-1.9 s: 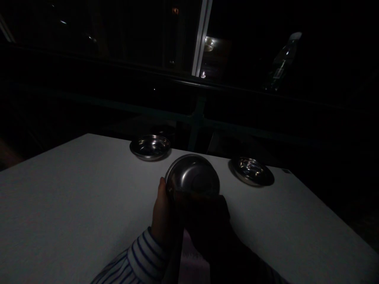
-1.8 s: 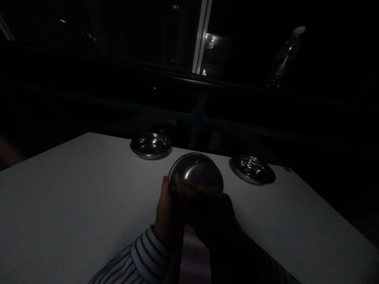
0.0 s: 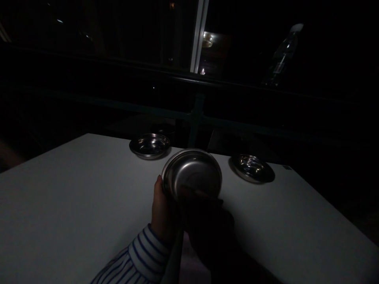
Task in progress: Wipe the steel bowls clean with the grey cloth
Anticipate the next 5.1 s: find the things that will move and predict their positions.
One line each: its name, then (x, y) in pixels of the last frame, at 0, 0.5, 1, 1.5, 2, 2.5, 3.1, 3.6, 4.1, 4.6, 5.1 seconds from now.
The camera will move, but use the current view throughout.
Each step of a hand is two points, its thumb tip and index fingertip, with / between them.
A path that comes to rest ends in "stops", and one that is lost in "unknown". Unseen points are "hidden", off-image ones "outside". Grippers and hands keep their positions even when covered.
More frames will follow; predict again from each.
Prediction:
grey cloth: (201, 194) (203, 200) (195, 196) (191, 193) (205, 190) (200, 200) (211, 186) (219, 187) (208, 173) (206, 178) (206, 182)
left hand: (169, 174)/(186, 172) (172, 175)/(188, 171) (164, 175)/(182, 170) (164, 176)/(178, 169) (163, 175)/(176, 168) (163, 174)/(176, 168) (168, 175)/(178, 169) (171, 175)/(184, 172) (170, 174)/(185, 173) (167, 176)/(182, 175) unknown
right hand: (189, 216)/(179, 194) (194, 219)/(182, 198) (190, 218)/(180, 199) (194, 211)/(185, 195) (200, 210)/(192, 195) (200, 210)/(193, 195) (210, 207)/(206, 189) (215, 204)/(211, 186) (197, 193)/(191, 180) (193, 194)/(187, 182) (193, 197)/(187, 186)

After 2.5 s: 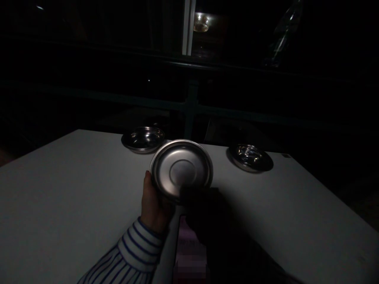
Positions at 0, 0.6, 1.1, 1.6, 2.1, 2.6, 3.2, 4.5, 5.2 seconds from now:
steel bowl: (182, 171) (186, 174) (189, 175) (187, 176) (184, 175) (185, 175) (185, 176) (182, 169) (185, 174)
grey cloth: (194, 192) (205, 177) (213, 177) (200, 164) (199, 169) (200, 173) (198, 170) (195, 180) (193, 179)
left hand: (154, 168)/(169, 160) (160, 168)/(171, 162) (164, 168)/(178, 164) (162, 167)/(178, 165) (160, 169)/(176, 168) unknown
right hand: (194, 202)/(187, 187) (204, 198)/(199, 180) (209, 195)/(204, 177) (189, 185)/(182, 172) (185, 186)/(179, 175) (186, 189)/(180, 178) (185, 192)/(177, 180) (182, 200)/(174, 189) (185, 193)/(178, 183)

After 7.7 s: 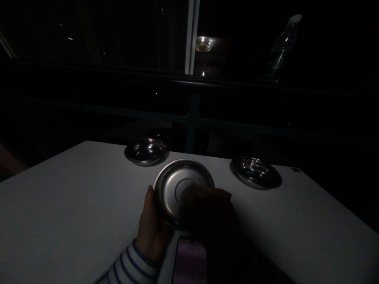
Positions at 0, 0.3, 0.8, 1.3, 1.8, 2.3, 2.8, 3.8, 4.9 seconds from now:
steel bowl: (184, 193) (183, 192) (182, 194) (183, 194) (181, 194) (178, 187) (178, 188) (182, 190) (185, 193)
grey cloth: (194, 191) (182, 197) (188, 194) (191, 190) (189, 193) (203, 180) (189, 199) (199, 189) (202, 194)
left hand: (159, 186)/(172, 181) (159, 188)/(174, 185) (159, 188)/(173, 183) (158, 187)/(173, 183) (156, 189)/(170, 184) (154, 183)/(165, 175) (152, 186)/(168, 179) (155, 185)/(171, 179) (158, 186)/(172, 181)
right hand: (191, 208)/(186, 195) (180, 219)/(176, 201) (186, 213)/(182, 195) (193, 208)/(184, 194) (187, 216)/(178, 201) (207, 204)/(197, 187) (193, 217)/(181, 203) (198, 208)/(190, 195) (200, 215)/(191, 201)

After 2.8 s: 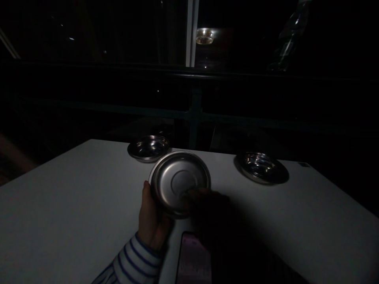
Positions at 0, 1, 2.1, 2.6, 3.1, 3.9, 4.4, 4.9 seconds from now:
steel bowl: (180, 184) (184, 186) (187, 188) (188, 188) (186, 188) (188, 190) stops
grey cloth: (191, 194) (201, 184) (205, 189) (205, 195) (196, 196) (193, 185) (176, 200) (200, 167)
left hand: (154, 182)/(170, 175) (157, 181)/(173, 175) (160, 182)/(174, 177) (163, 183)/(178, 178) (162, 183)/(176, 178) (164, 183)/(180, 179) unknown
right hand: (195, 212)/(183, 199) (200, 203)/(192, 191) (203, 211)/(193, 197) (205, 216)/(195, 200) (197, 214)/(187, 200) (192, 205)/(183, 190) (179, 216)/(169, 204) (190, 196)/(188, 175)

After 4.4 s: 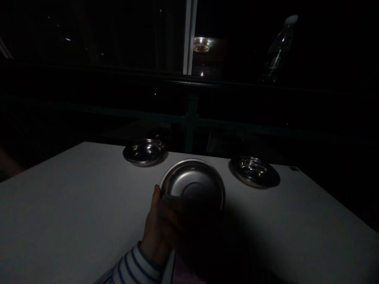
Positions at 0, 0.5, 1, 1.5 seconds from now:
grey cloth: (173, 205) (197, 171) (184, 190) (187, 182)
right hand: (176, 221)/(166, 209) (186, 201)/(185, 180) (182, 211)/(175, 191) (181, 215)/(177, 191)

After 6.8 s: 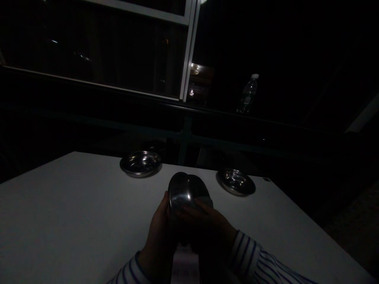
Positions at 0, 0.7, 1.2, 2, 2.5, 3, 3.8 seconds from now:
steel bowl: (189, 198) (184, 199) (180, 201) (183, 197) (184, 196) (186, 197) (189, 199)
grey cloth: (198, 204) (167, 187) (187, 181) (207, 189) (189, 205) (179, 198) (185, 200)
right hand: (183, 240)/(171, 222) (164, 208)/(158, 191) (190, 180)/(179, 170) (199, 213)/(201, 188) (174, 232)/(164, 217) (178, 217)/(171, 196) (182, 224)/(177, 201)

